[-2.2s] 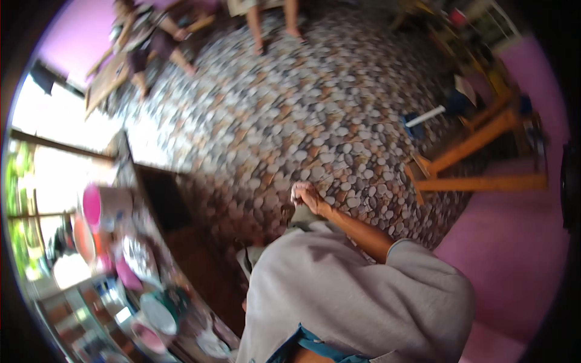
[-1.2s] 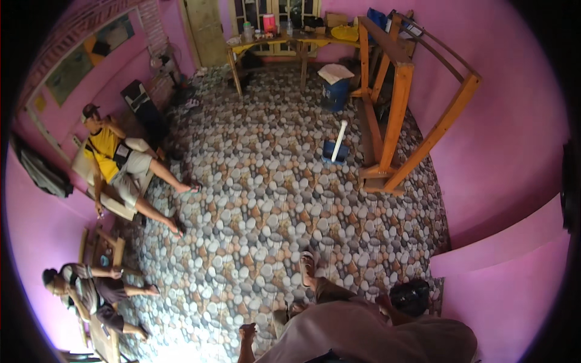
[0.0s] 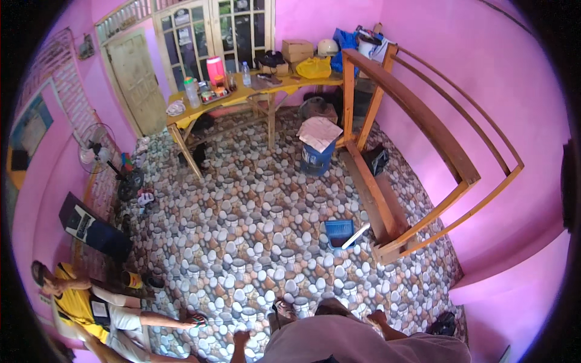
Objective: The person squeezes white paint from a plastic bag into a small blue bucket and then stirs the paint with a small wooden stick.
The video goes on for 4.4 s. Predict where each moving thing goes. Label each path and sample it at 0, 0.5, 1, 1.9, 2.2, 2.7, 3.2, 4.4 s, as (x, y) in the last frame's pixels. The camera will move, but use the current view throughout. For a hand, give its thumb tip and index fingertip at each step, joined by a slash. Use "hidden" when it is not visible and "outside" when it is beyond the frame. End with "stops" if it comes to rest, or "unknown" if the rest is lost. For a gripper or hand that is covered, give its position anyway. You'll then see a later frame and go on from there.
wooden-handled hammer (stirring stick) with white tip: hidden (267, 77) (267, 77) (267, 77) (267, 77) (268, 79) (269, 76) (186, 202)
left hand: (248, 329)/(246, 333) (225, 261)/(221, 265) (210, 242)/(210, 248) (199, 187)/(198, 189) (221, 179)/(219, 181) (236, 165)/(235, 166) (242, 168)/(240, 169) (305, 214)/(314, 212)
right hand: (363, 317)/(368, 317) (323, 266)/(329, 266) (280, 175)/(283, 176) (269, 105)/(272, 104) (272, 90)/(275, 90) (277, 90)/(279, 87) (279, 88)/(279, 90) (197, 195)/(195, 196)

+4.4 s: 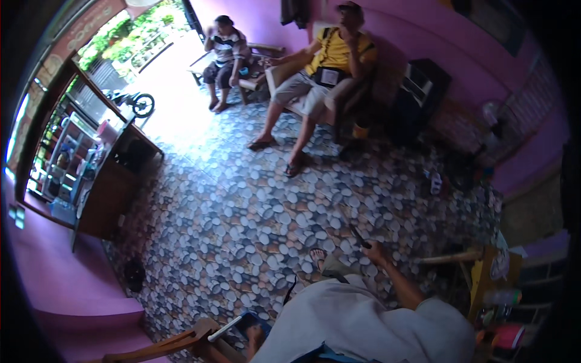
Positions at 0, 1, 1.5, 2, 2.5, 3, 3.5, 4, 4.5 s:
wooden-handled hammer (stirring stick) with white tip: (354, 231) (196, 184) (115, 184) (87, 180) (78, 169) stops
left hand: (263, 325)/(259, 331) (169, 264)/(172, 265) (148, 267)/(151, 270) (107, 233)/(109, 236) (88, 198)/(90, 199) (81, 185)/(84, 186) stops
right hand: (361, 249)/(364, 245) (208, 191)/(210, 190) (123, 180)/(125, 185) (92, 176)/(94, 180) (83, 166)/(84, 168) (82, 162)/(83, 163) (81, 169)/(82, 170) stops

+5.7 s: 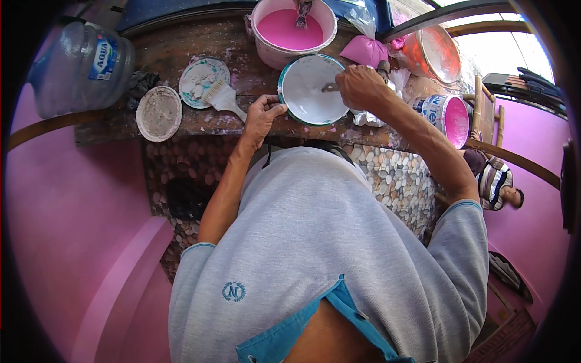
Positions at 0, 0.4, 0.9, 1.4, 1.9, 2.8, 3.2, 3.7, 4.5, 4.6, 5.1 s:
wooden-handled hammer (stirring stick) with white tip: (334, 87) (322, 86) (331, 102) (339, 104) (349, 113) (339, 119) (343, 116) (344, 108) (331, 115) (339, 119) (336, 118)
small blue-green bucket of white paint: (313, 89) (314, 89) (316, 90) (320, 97) (324, 99) (321, 100) (320, 99) stops
left hand: (286, 104)/(284, 99) (287, 104)/(285, 98) (294, 107)/(288, 101) (300, 113)/(290, 105) (302, 113)/(294, 104) (300, 114)/(293, 104) (296, 112)/(289, 103) stops
right hand: (348, 87)/(348, 87) (336, 89)/(335, 87) (346, 98)/(344, 96) (354, 111)/(354, 110) (362, 120)/(360, 117) (355, 120)/(354, 119) (357, 120)/(355, 117) (358, 112)/(357, 111) (346, 115)/(346, 117) (351, 120)/(351, 122) (350, 122)/(351, 121)

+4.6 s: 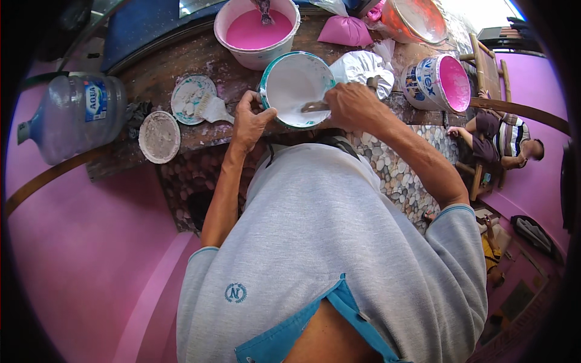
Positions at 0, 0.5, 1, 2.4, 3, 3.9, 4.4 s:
wooden-handled hammer (stirring stick) with white tip: (323, 105) (320, 105) (321, 97) (324, 86) (326, 89) (323, 94) (334, 89)
right hand: (335, 103)/(337, 105) (334, 105)/(336, 104) (340, 99)/(338, 97) (337, 98)/(336, 94) (337, 95)/(337, 94) (339, 100)/(339, 98) (345, 96)/(348, 94)

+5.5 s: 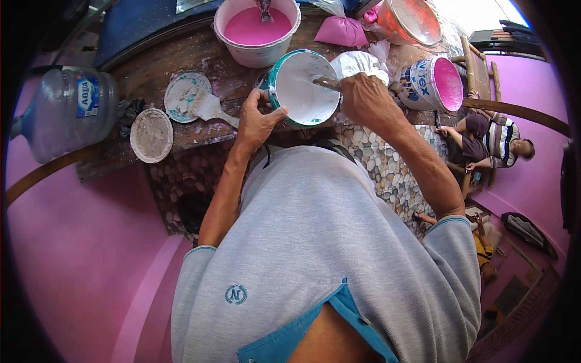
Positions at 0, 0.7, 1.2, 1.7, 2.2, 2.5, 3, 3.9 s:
wooden-handled hammer (stirring stick) with white tip: (336, 85) (312, 99) (318, 108) (315, 105) (315, 106) (320, 81) (320, 91) (324, 96)
left hand: (285, 109)/(275, 103) (286, 106)/(276, 100) (278, 107)/(268, 100) (276, 109)/(266, 103) (277, 109)/(267, 103) (279, 108)/(270, 100) (274, 110)/(265, 103) (273, 110)/(263, 105)
right hand: (348, 93)/(351, 96) (330, 103)/(328, 100) (331, 108)/(330, 106) (333, 104)/(330, 101) (333, 104)/(331, 101) (335, 86)/(334, 86) (332, 97)/(332, 95) (339, 99)/(339, 97)

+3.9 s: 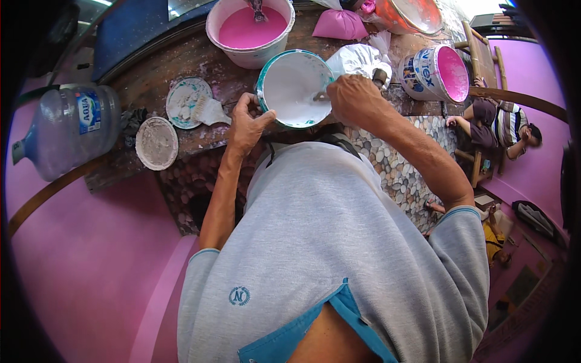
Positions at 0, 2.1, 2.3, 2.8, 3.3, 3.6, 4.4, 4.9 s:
wooden-handled hammer (stirring stick) with white tip: (325, 95) (320, 87) (308, 86) (321, 81) (309, 83) (331, 89) (326, 109) (321, 109)
right hand: (340, 98)/(340, 95) (334, 94)/(332, 90) (322, 89)/(324, 90) (332, 87)/(333, 87) (325, 85)/(324, 85) (346, 98)/(345, 94) (342, 111)/(341, 108) (338, 110)/(334, 107)

